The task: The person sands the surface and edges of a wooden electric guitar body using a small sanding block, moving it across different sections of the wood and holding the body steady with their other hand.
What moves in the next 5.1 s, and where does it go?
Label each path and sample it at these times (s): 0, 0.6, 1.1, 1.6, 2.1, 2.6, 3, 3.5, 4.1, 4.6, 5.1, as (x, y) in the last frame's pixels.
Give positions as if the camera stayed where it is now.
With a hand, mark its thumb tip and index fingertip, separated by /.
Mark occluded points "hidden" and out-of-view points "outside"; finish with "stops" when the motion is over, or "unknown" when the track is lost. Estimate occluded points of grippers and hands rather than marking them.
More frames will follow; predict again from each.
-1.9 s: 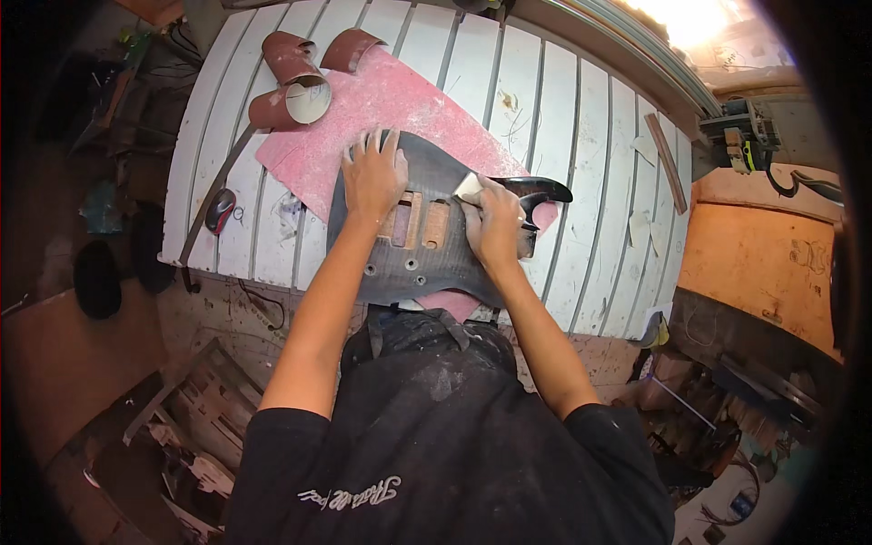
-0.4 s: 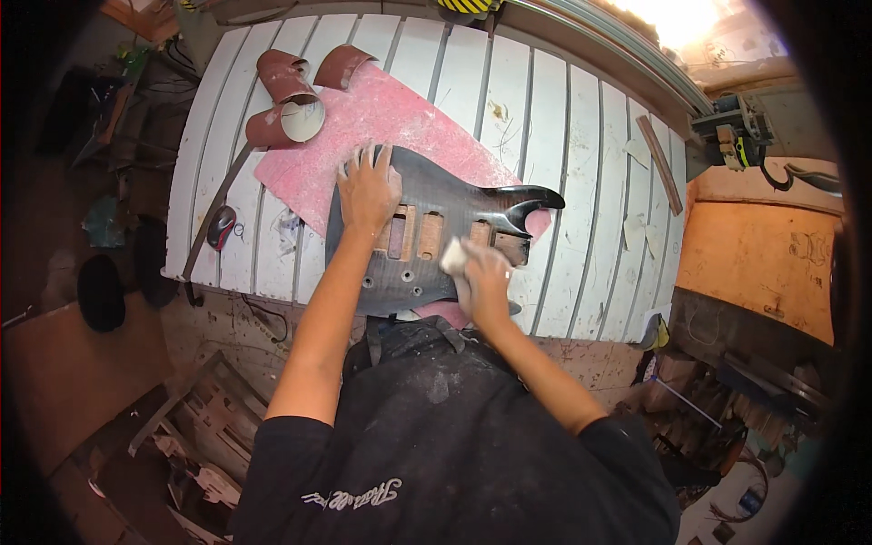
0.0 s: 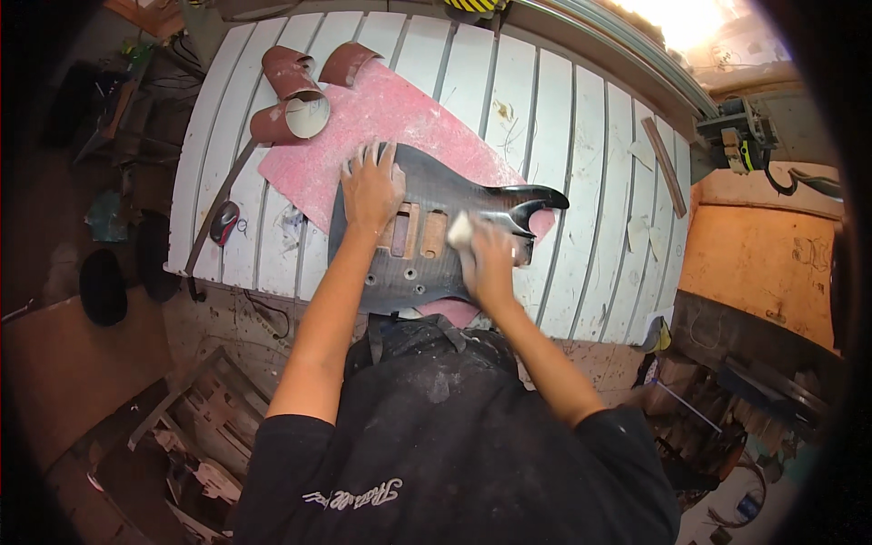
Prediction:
small pale sanding block: (461, 230) (461, 264) (460, 253) (453, 230) (528, 208) (567, 271) (573, 268) (563, 266) (558, 267) stops
left hand: (396, 167)/(389, 140) (395, 167)/(388, 140) (396, 165)/(390, 139) (396, 167)/(390, 140) (474, 207)/(466, 167) (462, 318)/(469, 266) (390, 287)/(348, 251) (485, 315)/(458, 272) (419, 303)/(370, 292) (476, 311)/(438, 281) (457, 302)/(416, 277)
right hand: (462, 246)/(467, 237) (460, 276)/(463, 271) (459, 271)/(463, 263) (452, 245)/(455, 235) (522, 222)/(528, 217) (562, 273)/(568, 269) (564, 274)/(570, 270) (556, 278)/(560, 271) (551, 280)/(555, 275) stops

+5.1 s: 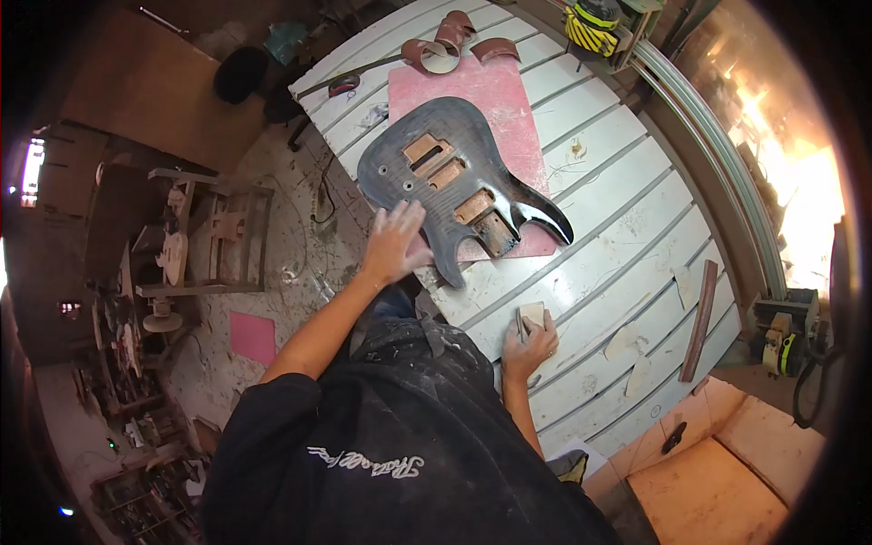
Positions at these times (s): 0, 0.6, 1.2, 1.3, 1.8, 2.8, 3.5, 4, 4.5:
small pale sanding block: (531, 317) (460, 239) (458, 238) (448, 213) (457, 230) (449, 212) (451, 219) (444, 208) (485, 188)
left hand: (430, 255)/(420, 209) (410, 133)/(395, 122) (410, 129)/(407, 136) (408, 128)/(405, 134) stops
right hand: (516, 324)/(525, 320) (459, 260)/(453, 240) (456, 257)/(447, 240) (446, 235)/(437, 216) (454, 249)/(446, 233) (445, 234)/(439, 218) (446, 239)/(440, 223) (438, 228)/(435, 210) (479, 201)/(482, 191)

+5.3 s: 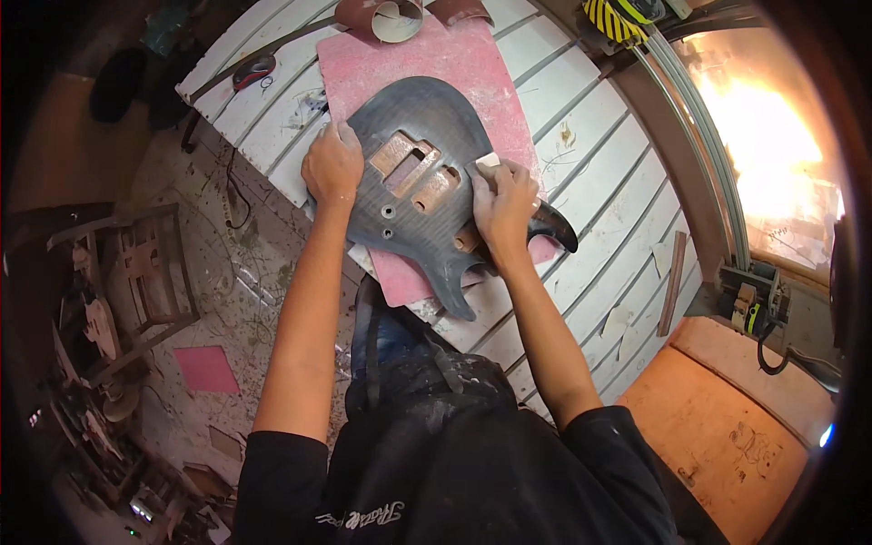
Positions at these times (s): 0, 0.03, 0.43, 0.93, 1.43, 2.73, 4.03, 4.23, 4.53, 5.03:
small pale sanding block: (486, 166) (487, 169) (507, 157) (547, 191) (552, 195) (527, 202) (473, 255) (517, 209) (488, 238) (523, 207)
left hand: (342, 126)/(337, 136) (343, 126)/(337, 136) (349, 135)/(330, 122) (488, 280)/(465, 218) (441, 296)/(414, 236) (430, 174)/(403, 148) (422, 147)/(379, 108) stops
right hand: (461, 202)/(464, 189) (463, 199)/(465, 186) (494, 169)/(500, 163) (545, 196)/(551, 186) (547, 195)/(556, 190) (511, 225)/(512, 209) (472, 272)/(470, 254) (500, 236)/(502, 221) (482, 259)/(481, 239) (504, 234)/(505, 216)

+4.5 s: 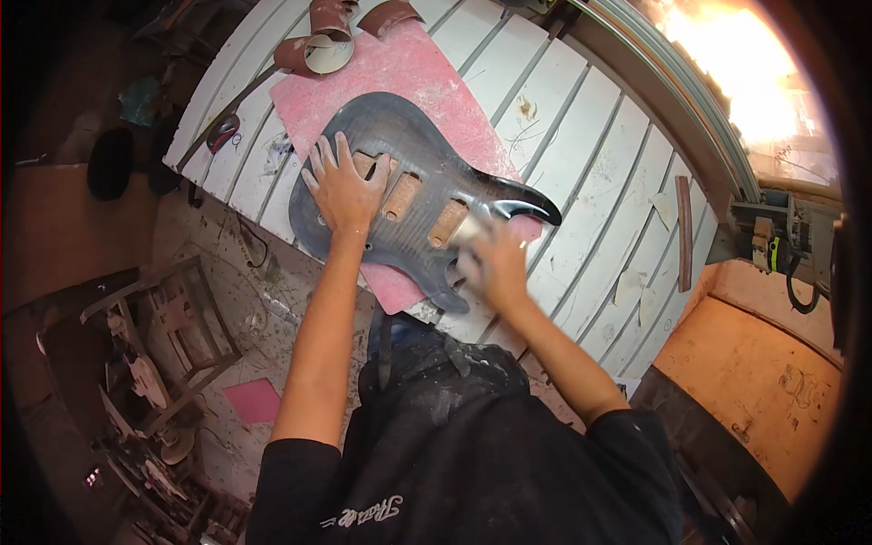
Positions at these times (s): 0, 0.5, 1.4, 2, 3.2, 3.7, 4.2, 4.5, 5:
small pale sanding block: (469, 230) (496, 191) (472, 224) (467, 221) (519, 176) (515, 174) (523, 175) (526, 173) (411, 179)
left hand: (383, 160)/(334, 136) (383, 159)/(334, 134) (385, 157)/(336, 134) (383, 157)/(335, 134) (477, 267)/(444, 211) (345, 213)/(296, 190) (383, 237)/(332, 205) (352, 203)/(305, 178) (354, 224)/(314, 191)
right hand: (468, 252)/(462, 233) (484, 222)/(480, 204) (465, 247)/(460, 234) (468, 240)/(463, 228) (517, 182)/(526, 172) (512, 180)/(523, 167) (516, 174)/(528, 166) (518, 172)/(530, 166) (414, 188)/(417, 175)

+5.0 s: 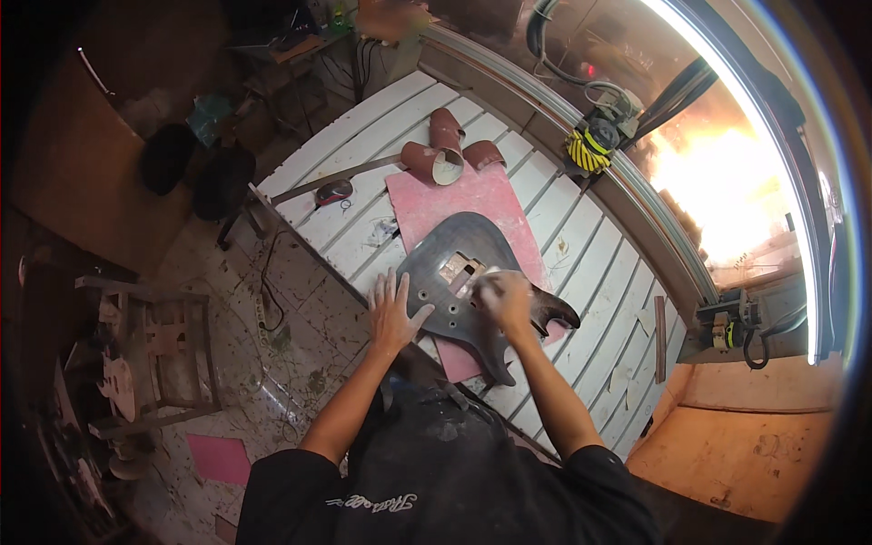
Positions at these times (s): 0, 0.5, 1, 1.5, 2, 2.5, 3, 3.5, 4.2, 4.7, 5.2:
small pale sanding block: (484, 282) (442, 246) (438, 247) (419, 261) (438, 235) (470, 219) (432, 248) (411, 282) (407, 300) (424, 271) (451, 249)
left hand: (428, 308)/(402, 273) (398, 281)/(406, 265) (399, 299)/(408, 266) stops
right hand: (485, 289)/(488, 280) (430, 271)/(430, 257) (429, 270)/(430, 258) (421, 275)/(421, 263) (432, 256)/(432, 245) (459, 235)/(459, 225) (428, 264)/(427, 253) (417, 297)/(412, 282) (414, 307)/(410, 296) (427, 282)/(423, 271) (447, 269)/(447, 258)

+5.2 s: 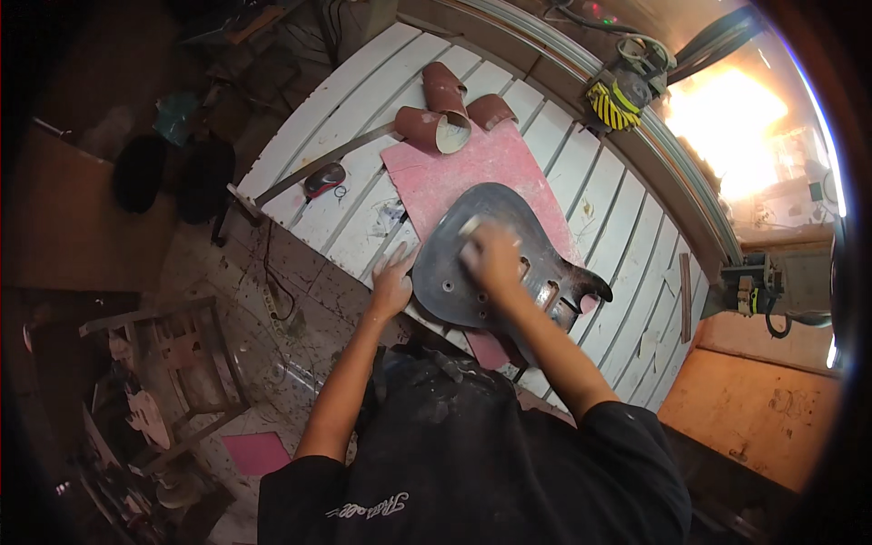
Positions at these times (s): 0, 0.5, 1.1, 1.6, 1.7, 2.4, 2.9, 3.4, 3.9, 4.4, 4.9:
small pale sanding block: (471, 228) (529, 213) (517, 227) (509, 223) (494, 226) (427, 275) (431, 246) (431, 276) (479, 214) (493, 192) (456, 219)
left hand: (403, 279)/(418, 244) (402, 279)/(418, 244) (429, 278)/(417, 246) (417, 266)/(411, 245) (414, 264)/(410, 245) (403, 260)/(415, 245) (408, 261)/(418, 244) (409, 260)/(419, 244) (419, 263)/(419, 242) (438, 282)/(420, 243) (436, 282)/(417, 245)
right hand: (469, 250)/(468, 237) (512, 225)/(513, 218) (511, 237)/(514, 227) (505, 235)/(505, 224) (498, 236)/(497, 225) (429, 293)/(425, 279) (426, 278)/(424, 262) (428, 293)/(426, 280) (470, 230)/(471, 220) (477, 209)/(481, 200) (454, 235)/(455, 222)

